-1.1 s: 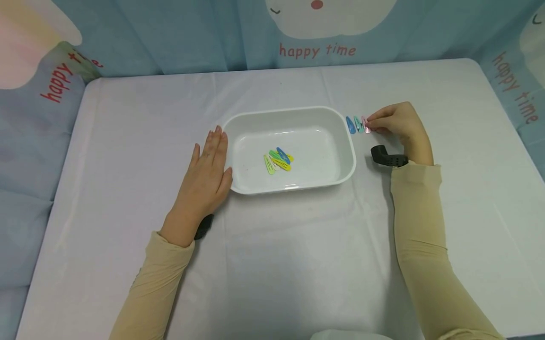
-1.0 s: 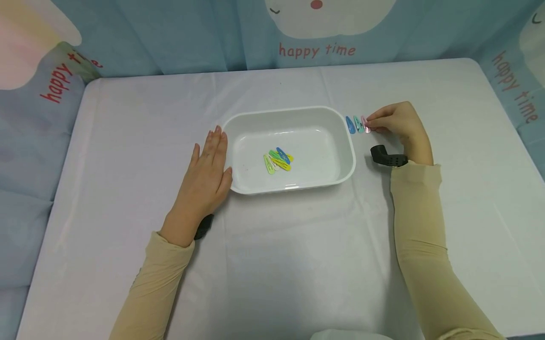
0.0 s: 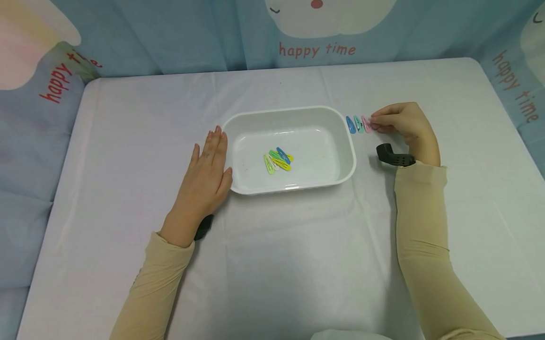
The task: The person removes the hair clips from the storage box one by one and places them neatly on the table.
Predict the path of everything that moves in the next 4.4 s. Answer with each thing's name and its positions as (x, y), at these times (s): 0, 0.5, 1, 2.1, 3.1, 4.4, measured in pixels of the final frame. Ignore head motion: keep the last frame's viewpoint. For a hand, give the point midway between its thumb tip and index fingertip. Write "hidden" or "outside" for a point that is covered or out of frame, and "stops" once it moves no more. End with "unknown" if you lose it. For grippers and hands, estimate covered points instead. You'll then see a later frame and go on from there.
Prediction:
right hand: (368, 117) (370, 113) (365, 109) (335, 115) (287, 133) (279, 152)

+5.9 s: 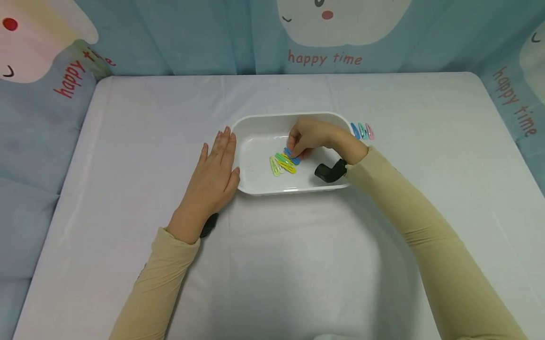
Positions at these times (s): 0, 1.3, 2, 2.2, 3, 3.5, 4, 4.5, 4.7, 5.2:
blue hair clip: (291, 156) (300, 146) (322, 138) (326, 136) (339, 127) (346, 124) (349, 123) (359, 118) (361, 118) (366, 117)
right hand: (287, 154) (296, 144) (319, 136) (324, 133) (336, 125) (343, 121) (347, 120) (356, 117) (360, 116) (365, 114)

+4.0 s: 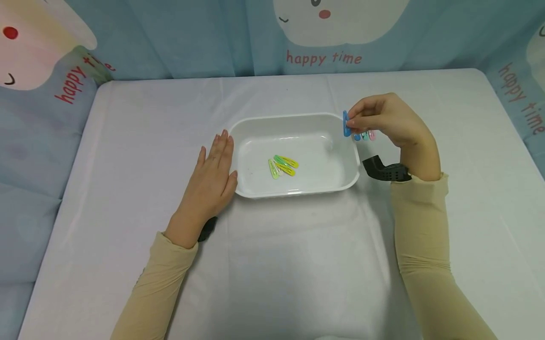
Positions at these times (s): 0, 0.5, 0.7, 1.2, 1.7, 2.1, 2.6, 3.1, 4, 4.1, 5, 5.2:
blue hair clip: (347, 124) (356, 119) (359, 118) (364, 118) (370, 117) (372, 119) (376, 121) (379, 123) (379, 128) stops
right hand: (345, 121) (354, 117) (358, 117) (364, 115) (370, 114) (372, 115) (376, 117) (379, 120) (376, 124) stops

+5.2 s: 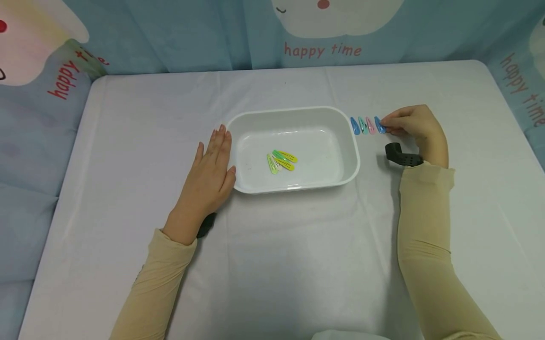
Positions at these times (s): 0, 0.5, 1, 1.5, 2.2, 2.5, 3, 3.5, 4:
right hand: (379, 120) (378, 121) (377, 121) (379, 120) (379, 118) (381, 117) (379, 111) (368, 102) (356, 104)

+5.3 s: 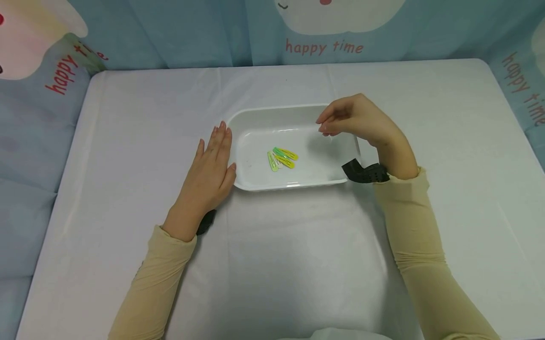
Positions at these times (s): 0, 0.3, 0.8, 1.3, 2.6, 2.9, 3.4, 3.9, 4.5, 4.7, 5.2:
right hand: (317, 124) (317, 126) (316, 126) (306, 128) (282, 148) (283, 154) (286, 156) (288, 154) (286, 149) (286, 148) (289, 144)

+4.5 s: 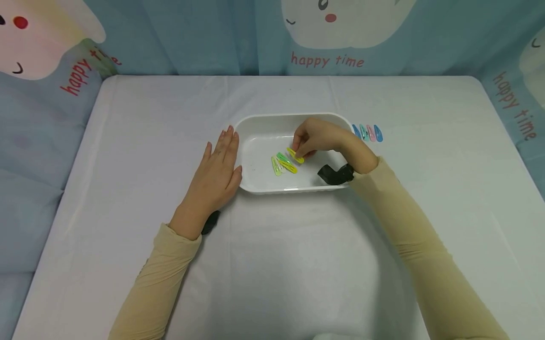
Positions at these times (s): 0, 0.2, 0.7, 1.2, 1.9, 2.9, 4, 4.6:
yellow hair clip: (295, 155) (295, 153) (298, 151) (305, 143) (323, 131) (338, 123) (354, 118) (359, 118)
right hand: (291, 154) (291, 152) (294, 149) (301, 143) (320, 130) (336, 121) (352, 116) (357, 116)

